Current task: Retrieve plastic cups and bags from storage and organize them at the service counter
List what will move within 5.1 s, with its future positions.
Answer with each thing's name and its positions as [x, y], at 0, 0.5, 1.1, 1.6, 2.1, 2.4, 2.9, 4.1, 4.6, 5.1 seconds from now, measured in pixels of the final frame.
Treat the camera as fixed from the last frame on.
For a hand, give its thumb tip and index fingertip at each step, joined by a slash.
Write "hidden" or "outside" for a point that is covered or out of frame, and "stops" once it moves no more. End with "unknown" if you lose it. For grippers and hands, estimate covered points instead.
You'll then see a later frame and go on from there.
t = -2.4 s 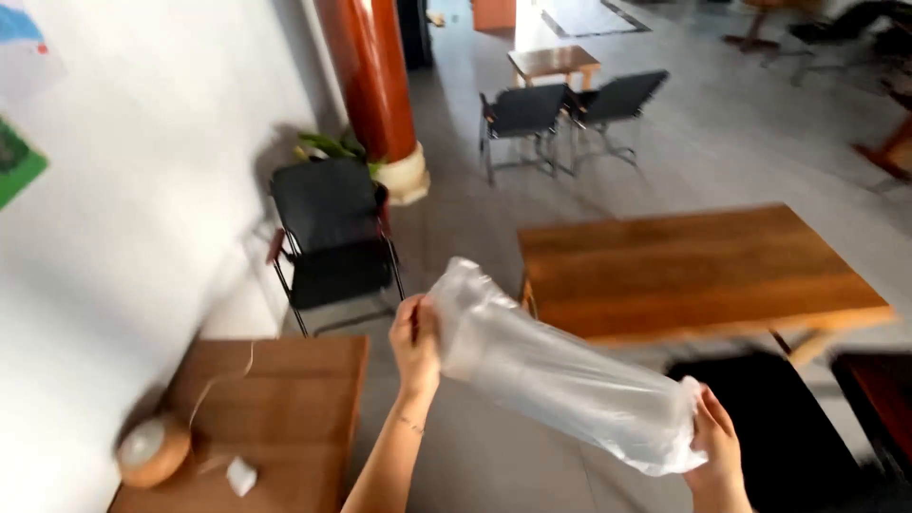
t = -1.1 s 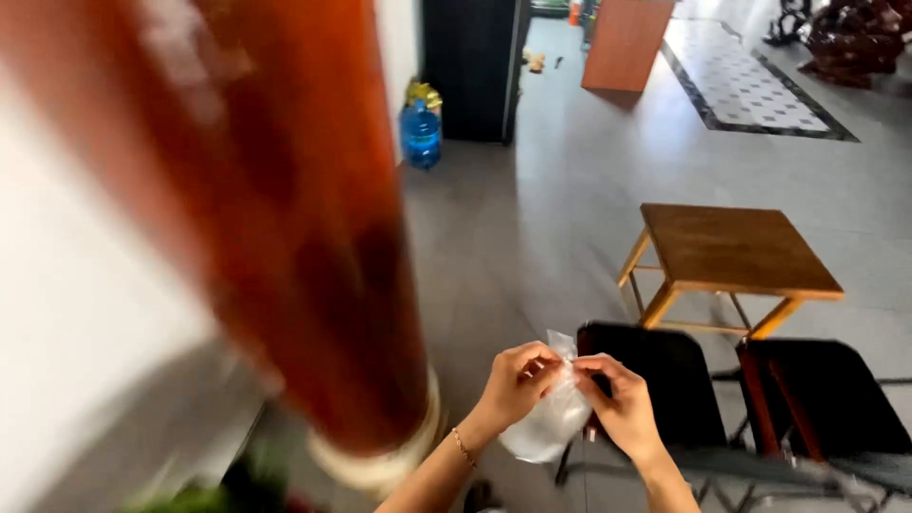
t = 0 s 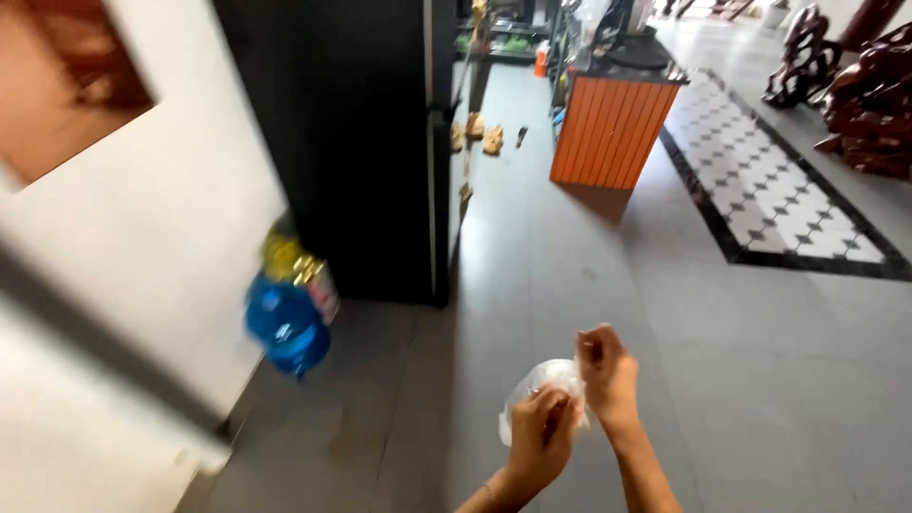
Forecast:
clear plastic sleeve of lids: [542, 396] [587, 146] [561, 57] [552, 28] [520, 17] [523, 25] outside outside outside outside
left hand: [573, 396]/[562, 420] [566, 136]/[564, 143] [559, 57]/[556, 56] [545, 17]/[546, 19] [535, 3]/[534, 6] [534, 4]/[534, 7] outside outside outside outside
right hand: [587, 335]/[597, 345] [606, 113]/[602, 115] [572, 44]/[571, 42] [560, 18]/[557, 15] [535, 19]/[533, 18] [536, 30]/[535, 28] outside outside outside outside

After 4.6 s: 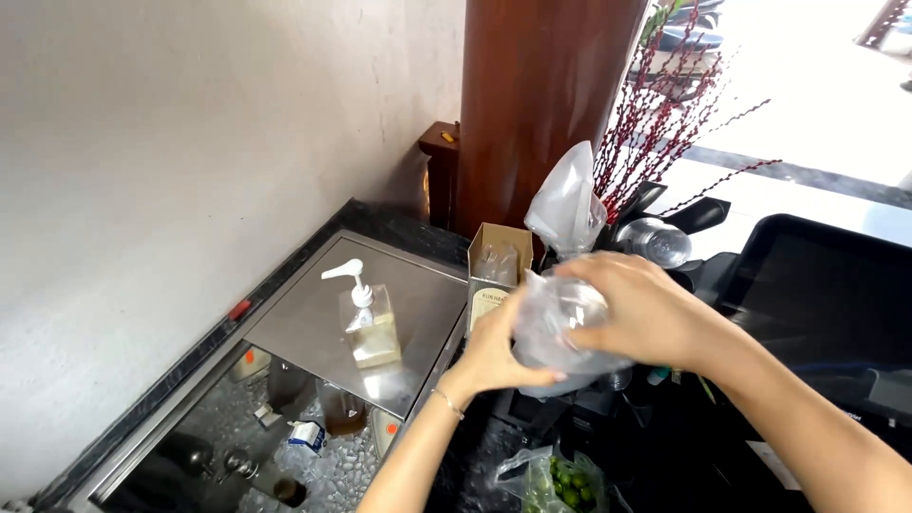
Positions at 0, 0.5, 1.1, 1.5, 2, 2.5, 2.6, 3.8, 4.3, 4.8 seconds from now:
clear plastic sleeve of lids: [561, 335] [550, 342] [548, 350] [529, 352] [536, 351] [546, 354] [544, 354] [533, 347] stops
clear plastic dome lid: hidden hidden hidden hidden hidden hidden hidden [599, 413] outside outside
left hand: [560, 385]/[535, 285] [554, 374]/[547, 312] [534, 378]/[538, 378] [520, 376]/[519, 387] [521, 399]/[512, 399] [546, 397]/[557, 405] [542, 392]/[552, 405] [578, 397]/[601, 414] outside outside
right hand: [569, 335]/[557, 280] [561, 364]/[557, 314] [563, 370]/[577, 383] [534, 315]/[550, 324] [546, 302]/[562, 317] [558, 305]/[556, 308] [562, 310]/[557, 309] [566, 450]/[611, 390] outside outside

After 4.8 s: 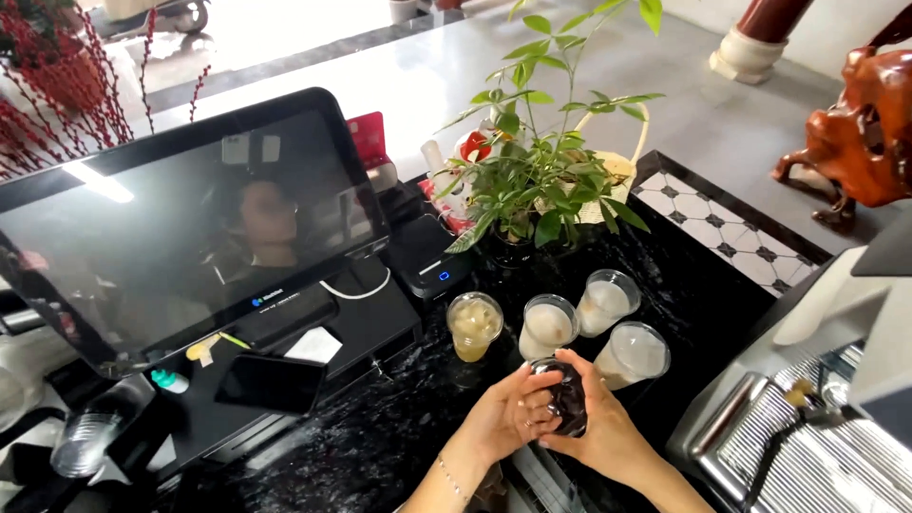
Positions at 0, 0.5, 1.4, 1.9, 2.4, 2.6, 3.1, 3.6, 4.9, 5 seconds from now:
clear plastic dome lid: [559, 398] [567, 371] [549, 328] [550, 330] [558, 325] stops
clear plastic dome lid: hidden hidden hidden hidden hidden hidden hidden outside [606, 301] [606, 301]
left hand: [529, 367]/[558, 381] [545, 340]/[560, 353] [536, 334]/[532, 318] [533, 330]/[537, 318] [548, 384]/[533, 364] [510, 461]/[515, 452] outside outside [594, 285]/[595, 289] [596, 283]/[596, 286]
right hand: [539, 443]/[557, 356] [557, 410]/[554, 334] [564, 357]/[542, 303] [566, 358]/[543, 307] [571, 324]/[548, 270] [482, 267]/[470, 234] outside outside [606, 322]/[608, 277] [606, 322]/[609, 277]

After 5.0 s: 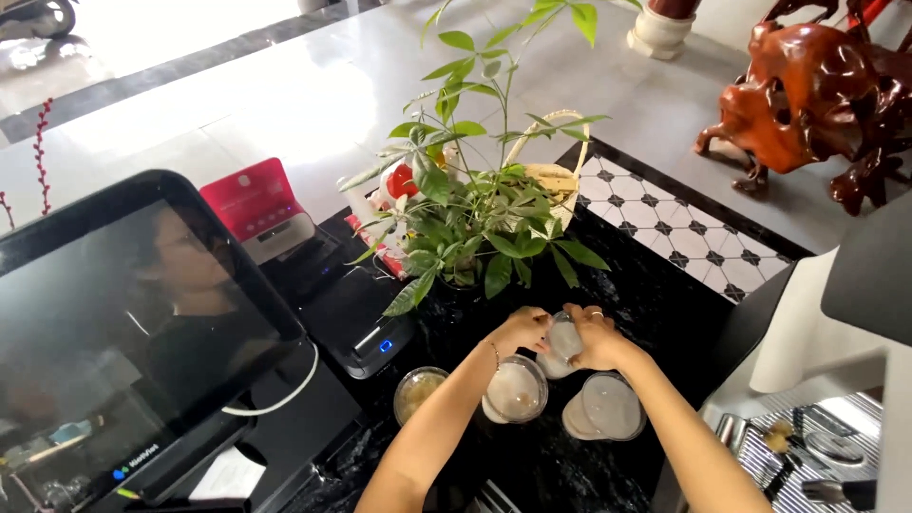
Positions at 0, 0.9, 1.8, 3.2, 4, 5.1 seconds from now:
clear plastic dome lid: [564, 336] [563, 337] [588, 351] hidden [577, 364] [577, 364]
clear plastic dome lid: hidden hidden hidden outside [606, 419] [610, 433]
left hand: [551, 318]/[551, 317] [555, 311]/[557, 314] [584, 385]/[590, 308] outside [580, 427]/[578, 404] [589, 479]/[586, 470]
right hand: [568, 364]/[564, 310] [565, 367]/[568, 310] [617, 354]/[617, 308] outside [609, 453]/[605, 383] [610, 454]/[597, 373]

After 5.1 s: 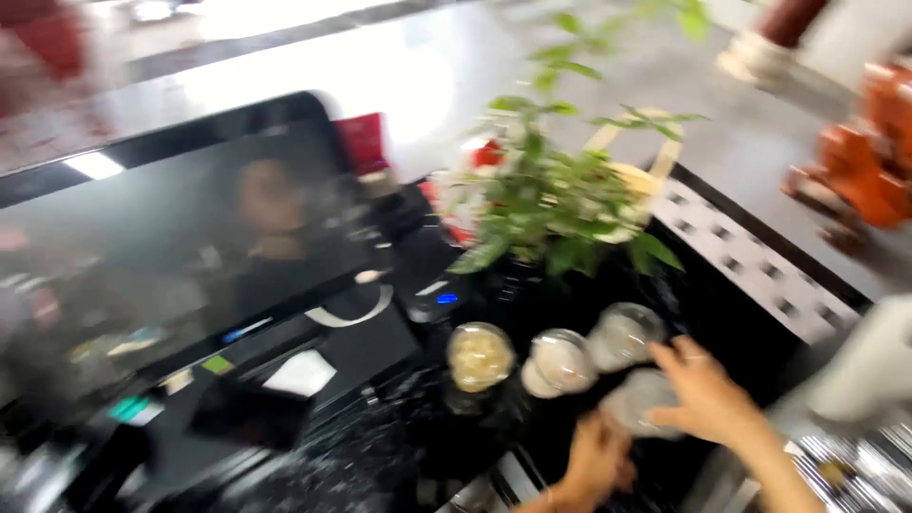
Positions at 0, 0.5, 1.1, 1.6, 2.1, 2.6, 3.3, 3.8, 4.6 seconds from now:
translucent plastic carrier bag: outside outside outside outside outside outside outside outside [587, 258]
left hand: [622, 436]/[620, 428] outside outside outside unknown
right hand: [648, 415]/[648, 342] outside outside outside outside outside outside outside [633, 324]/[652, 290]

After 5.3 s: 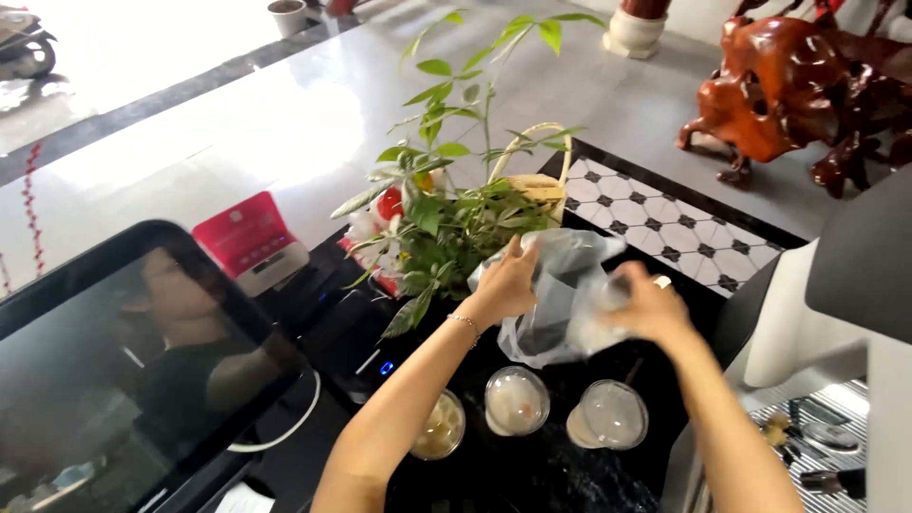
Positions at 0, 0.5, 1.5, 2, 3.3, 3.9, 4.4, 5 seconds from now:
clear plastic dome lid: [517, 398] [517, 398] [517, 398] [517, 398] [517, 398] [501, 396] [587, 382] [588, 299]
clear plastic dome lid: [613, 302] [649, 205] [586, 274] [611, 273] [626, 295] [615, 292] [615, 292] hidden
translucent plastic carrier bag: [556, 292] [636, 290] [589, 318] [614, 301] [617, 304] [623, 313] [609, 303] [591, 324]
plastic cup of white drink: [601, 316] [625, 226] [579, 284] [605, 289] [615, 306] [609, 300] [609, 300] hidden
plastic cup of white drink: [513, 403] [513, 403] [513, 403] [513, 403] [513, 403] [497, 400] [565, 390] [582, 317]
left hand: [522, 295]/[539, 242] [586, 276]/[587, 230] [556, 304]/[555, 279] [594, 288]/[600, 235] [571, 239]/[574, 222] [587, 327]/[587, 319] [547, 312]/[558, 312] [575, 339]/[552, 289]
right hand: [590, 321]/[618, 276] [626, 227]/[658, 172] [564, 301]/[572, 260] [581, 281]/[603, 251] [586, 279]/[646, 272] [499, 435]/[503, 359] [572, 428]/[582, 341] [570, 330]/[596, 276]

